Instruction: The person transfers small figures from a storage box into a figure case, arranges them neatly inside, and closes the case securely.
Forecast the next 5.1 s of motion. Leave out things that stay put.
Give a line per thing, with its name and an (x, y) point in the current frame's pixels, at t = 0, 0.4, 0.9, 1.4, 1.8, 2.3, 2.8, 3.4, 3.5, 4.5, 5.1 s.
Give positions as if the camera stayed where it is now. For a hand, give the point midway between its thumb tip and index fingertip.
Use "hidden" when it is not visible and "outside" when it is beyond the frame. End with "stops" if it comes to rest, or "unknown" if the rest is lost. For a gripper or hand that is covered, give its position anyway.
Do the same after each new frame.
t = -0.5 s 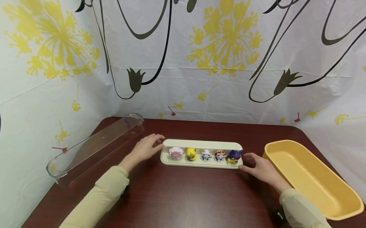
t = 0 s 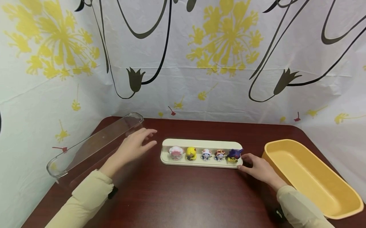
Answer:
clear plastic case cover: (100, 151) (100, 151) (100, 151) (100, 151) (100, 151) (100, 151) (99, 151) (100, 150) (100, 150) (119, 126) (164, 117)
left hand: (160, 138) (149, 136) (126, 135) (103, 138) (93, 147) (99, 152) (100, 151) (103, 150) (103, 150) (106, 127) (147, 118)

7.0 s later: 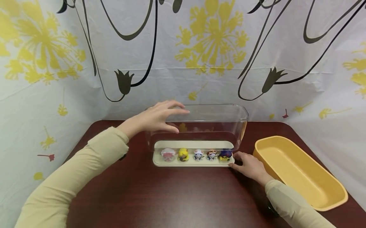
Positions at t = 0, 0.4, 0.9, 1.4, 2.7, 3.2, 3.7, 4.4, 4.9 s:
clear plastic case cover: (197, 127) (197, 130) (198, 132) (198, 134) (198, 137) (197, 139) (197, 141) (197, 143) (196, 144)
left hand: (187, 123) (189, 125) (190, 127) (191, 130) (191, 134) (190, 135) (191, 137) (191, 139) (190, 141)

